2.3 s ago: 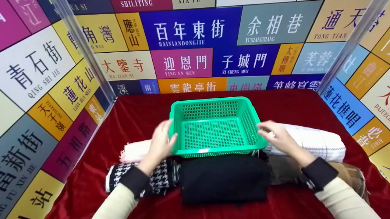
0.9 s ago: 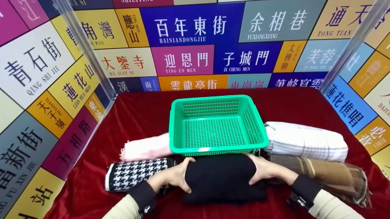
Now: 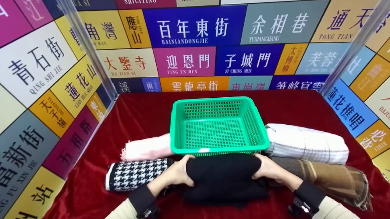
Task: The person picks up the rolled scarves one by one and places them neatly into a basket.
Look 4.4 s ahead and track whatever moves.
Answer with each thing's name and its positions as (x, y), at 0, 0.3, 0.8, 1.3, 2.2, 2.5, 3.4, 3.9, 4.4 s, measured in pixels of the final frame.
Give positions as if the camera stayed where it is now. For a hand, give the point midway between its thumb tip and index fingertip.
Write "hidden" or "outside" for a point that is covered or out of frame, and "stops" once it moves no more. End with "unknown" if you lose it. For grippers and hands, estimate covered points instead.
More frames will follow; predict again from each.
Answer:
black rolled scarf: (225, 177) (225, 176) (227, 165) (227, 138) (220, 113) (219, 114) (216, 121) stops
left hand: (198, 169) (198, 169) (195, 155) (190, 129) (190, 100) (192, 100) (193, 110) (193, 112) (188, 107)
right hand: (253, 165) (254, 162) (262, 149) (267, 124) (252, 99) (252, 99) unknown

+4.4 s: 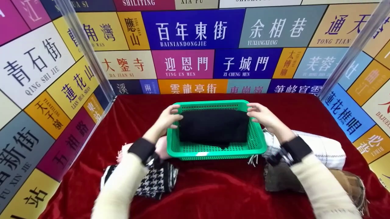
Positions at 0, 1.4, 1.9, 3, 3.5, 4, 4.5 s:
black and white houndstooth scarf: (145, 181) (142, 181) (142, 180) (186, 186) (226, 187) (223, 185) (220, 186)
left hand: (186, 110) (146, 172) (147, 171) (192, 175) (230, 176) (229, 175) (212, 176)
right hand: (250, 108) (248, 172) (249, 171) (249, 167) (255, 160) (245, 168) (245, 175)

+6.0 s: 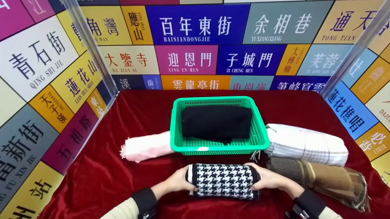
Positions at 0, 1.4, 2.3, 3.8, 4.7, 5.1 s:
black and white houndstooth scarf: (222, 181) (227, 141) (220, 129) (218, 138) stops
left hand: (201, 175) (197, 137) (197, 121) (202, 134) (162, 113) (155, 135)
right hand: (251, 174) (264, 133) (251, 116) (242, 134) (255, 140) (256, 163)

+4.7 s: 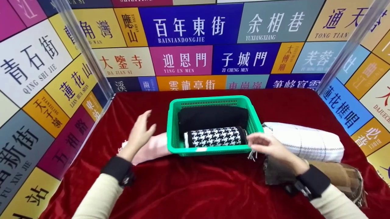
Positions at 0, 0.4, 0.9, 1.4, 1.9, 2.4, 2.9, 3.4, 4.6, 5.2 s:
pink rolled scarf: (149, 148) (149, 148) (146, 148) (146, 147) (145, 147) (134, 140) (136, 141) (183, 156) (225, 173) (223, 186)
left hand: (158, 115) (152, 137) (151, 145) (152, 144) (149, 143) (135, 137) (137, 136) (181, 147) (219, 168) (217, 182)
right hand: (252, 139) (253, 162) (249, 166) (250, 166) (249, 165) (248, 165) (248, 165) (249, 163) (241, 163) (237, 176)

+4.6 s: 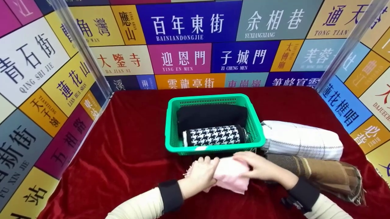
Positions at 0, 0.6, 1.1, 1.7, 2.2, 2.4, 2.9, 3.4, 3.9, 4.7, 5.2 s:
pink rolled scarf: (224, 173) (221, 185) (220, 186) (219, 185) (220, 183) (221, 180) (222, 163) (223, 129) (219, 108) (214, 122) (215, 122)
left hand: (218, 167) (216, 181) (208, 182) (205, 182) (206, 179) (206, 174) (204, 153) (203, 121) (202, 104) (200, 122) (200, 122)
right hand: (240, 162) (236, 175) (234, 180) (238, 177) (239, 175) (240, 170) (246, 150) (250, 118) (242, 102) (234, 115) (234, 114)

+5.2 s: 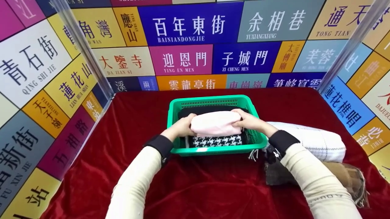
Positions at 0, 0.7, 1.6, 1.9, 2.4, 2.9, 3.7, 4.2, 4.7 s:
brown plaid rolled scarf: (315, 175) (315, 175) (314, 173) (313, 174) (285, 171) (233, 175) (222, 172) stops
left hand: (202, 123) (194, 129) (199, 168) (198, 168) (202, 165) (206, 157) (201, 167) (198, 169) (197, 169)
right hand: (236, 115) (288, 131) (294, 165) (294, 165) (264, 160) (220, 168) (218, 166) (248, 167) (249, 166)

